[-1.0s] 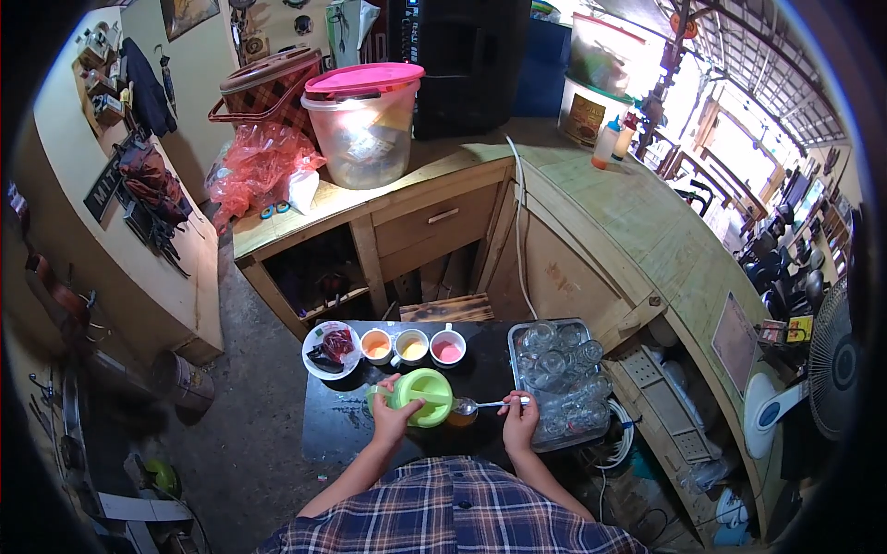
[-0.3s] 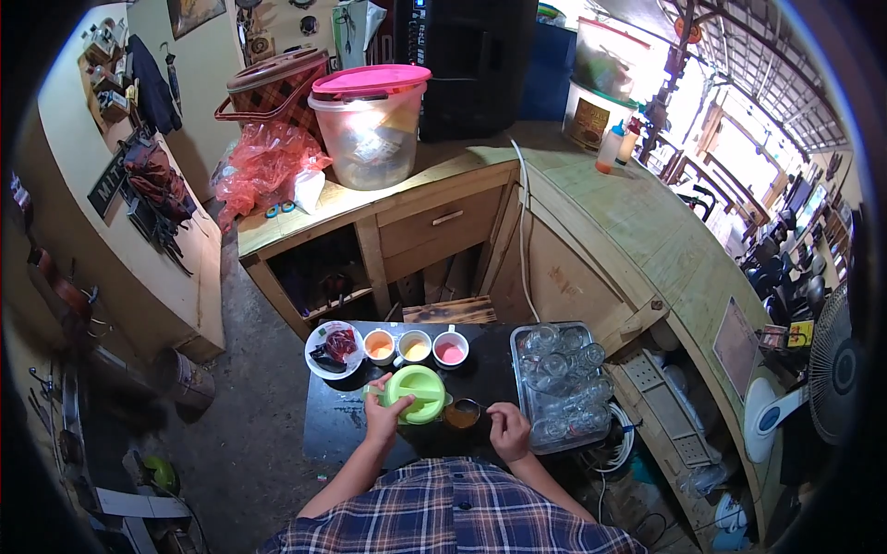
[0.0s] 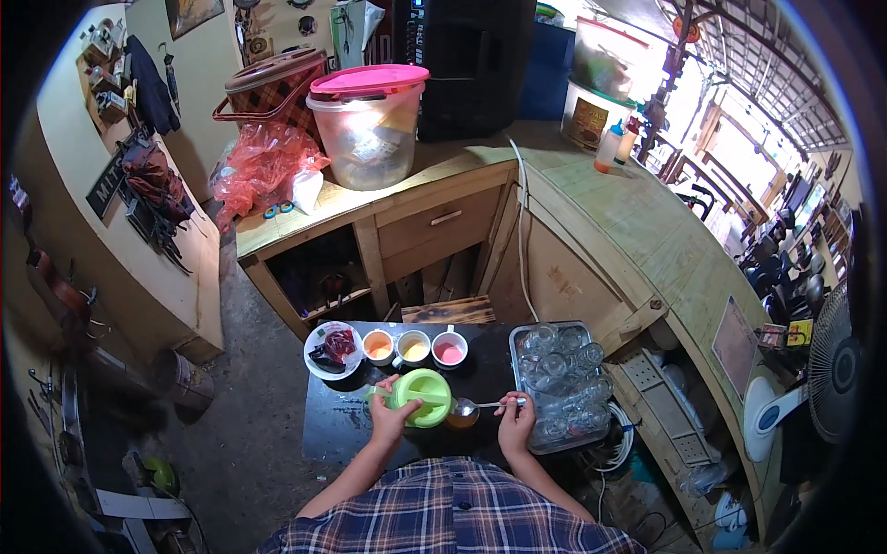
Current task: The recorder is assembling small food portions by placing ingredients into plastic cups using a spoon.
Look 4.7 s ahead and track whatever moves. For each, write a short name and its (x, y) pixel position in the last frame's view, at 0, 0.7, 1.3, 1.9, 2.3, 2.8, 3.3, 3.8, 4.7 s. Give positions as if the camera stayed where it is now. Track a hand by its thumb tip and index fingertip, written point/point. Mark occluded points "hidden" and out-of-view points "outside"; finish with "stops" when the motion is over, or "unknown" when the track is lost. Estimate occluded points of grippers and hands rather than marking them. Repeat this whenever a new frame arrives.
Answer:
green lidded plastic pitcher: (421, 397) (425, 398) (421, 396) (424, 399) (426, 398) (426, 398) (426, 398) (384, 390) (383, 391)
metal spoon: (486, 404) (486, 407) (486, 409) (486, 406) (487, 406) (488, 406) (488, 405) (463, 412) (455, 412)
left hand: (420, 402)/(394, 387) (426, 402)/(398, 389) (420, 402)/(393, 387) (425, 402)/(397, 390) (428, 402)/(399, 389) (428, 402)/(400, 388) (426, 401)/(398, 388) (377, 391)/(364, 379) (432, 444)/(422, 424)

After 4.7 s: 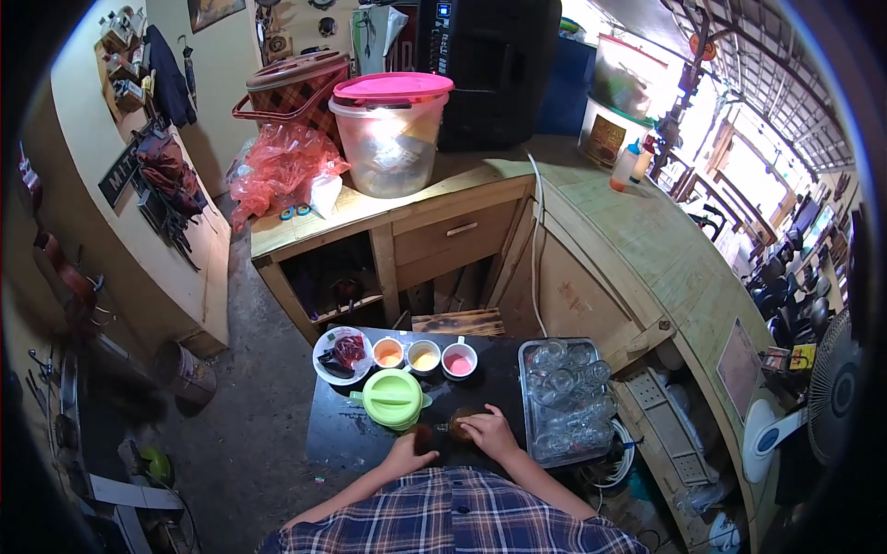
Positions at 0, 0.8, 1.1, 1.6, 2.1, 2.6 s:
left hand: (436, 453)/(427, 433) (462, 446)/(459, 406) (461, 438)/(457, 410) (461, 441)/(457, 408) stops

